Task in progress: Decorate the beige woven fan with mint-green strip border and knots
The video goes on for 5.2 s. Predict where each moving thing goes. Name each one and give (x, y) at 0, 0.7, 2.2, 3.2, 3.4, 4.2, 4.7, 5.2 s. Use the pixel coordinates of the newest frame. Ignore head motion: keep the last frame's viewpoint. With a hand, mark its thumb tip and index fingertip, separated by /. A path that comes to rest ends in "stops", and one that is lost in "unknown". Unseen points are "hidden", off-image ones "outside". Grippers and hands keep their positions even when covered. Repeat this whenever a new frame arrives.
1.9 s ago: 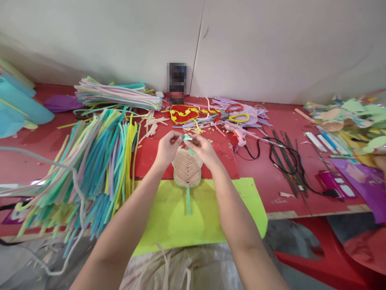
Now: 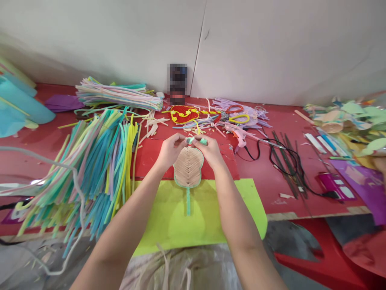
left hand: (187, 141)/(187, 144) (189, 149)/(188, 151) (189, 143)/(190, 146) (190, 139)/(189, 143) (189, 138)/(189, 141) (188, 141)/(188, 142) (190, 142)/(188, 145) (187, 140)/(185, 144)
right hand: (192, 140)/(192, 140) (193, 144)/(190, 145) (203, 133)/(201, 130) (195, 137)/(197, 138) (194, 138)/(197, 139) (193, 137)/(196, 140) (194, 137)/(195, 139) (195, 139)/(192, 142)

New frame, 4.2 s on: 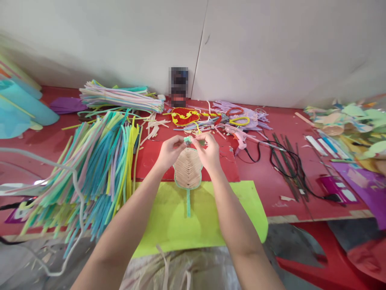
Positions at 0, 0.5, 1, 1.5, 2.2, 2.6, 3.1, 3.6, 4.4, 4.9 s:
mint-green knotted strip: (188, 140) (188, 142) (187, 143) (192, 150) (192, 149) (194, 149) (194, 150) (187, 142) (186, 142) (182, 137)
left hand: (188, 143)/(188, 144) (190, 144)/(189, 146) (187, 142)/(186, 146) (191, 150)/(188, 155) (191, 147)/(189, 152) (192, 147)/(191, 152) (189, 141)/(191, 148) (188, 145)/(189, 139) (184, 140)/(184, 141) (183, 140)/(185, 141)
right hand: (193, 139)/(196, 142) (194, 139)/(195, 141) (195, 141)/(193, 144) (195, 151)/(195, 150) (194, 152)/(195, 149) (198, 145)/(196, 144) (197, 146)/(198, 144) (196, 140)/(198, 138) (191, 142)/(192, 142) (190, 141)/(188, 141)

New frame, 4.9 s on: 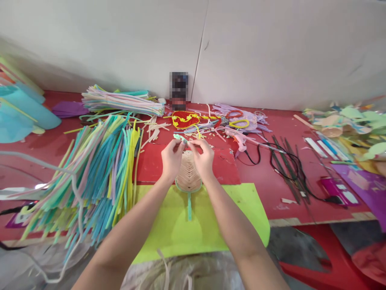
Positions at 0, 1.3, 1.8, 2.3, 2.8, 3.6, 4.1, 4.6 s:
mint-green knotted strip: (183, 140) (186, 142) (193, 149) (193, 150) (189, 139) (183, 140) (188, 145) (187, 145)
left hand: (184, 143)/(185, 144) (187, 148)/(191, 145) (193, 154)/(192, 153) (192, 155)/(191, 156) (185, 144)/(186, 144) (184, 144)/(186, 146) (186, 146)/(189, 146) (187, 147)/(190, 144)
right hand: (191, 144)/(189, 144) (193, 144)/(194, 146) (193, 148)/(195, 149) (194, 149)/(194, 150) (199, 139)/(199, 140) (190, 144)/(188, 146) stops

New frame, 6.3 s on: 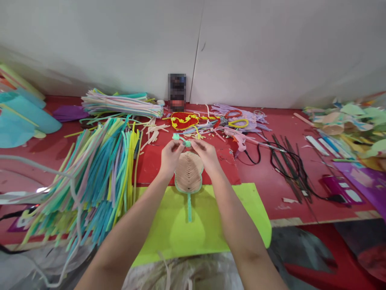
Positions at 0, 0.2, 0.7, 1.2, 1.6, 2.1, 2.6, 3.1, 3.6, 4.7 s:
mint-green knotted strip: (184, 142) (183, 141) (189, 145) (187, 149) (188, 148) (188, 145) (188, 149) (187, 152) (188, 149) (188, 145)
right hand: (192, 143)/(189, 140) (188, 145)/(188, 142) (192, 145)/(189, 141) (191, 145)/(189, 144) (194, 143)/(191, 139) (192, 145)/(188, 146) (191, 148)/(188, 149) (190, 151)/(189, 151) (192, 149)/(190, 147) (191, 147)/(189, 145)

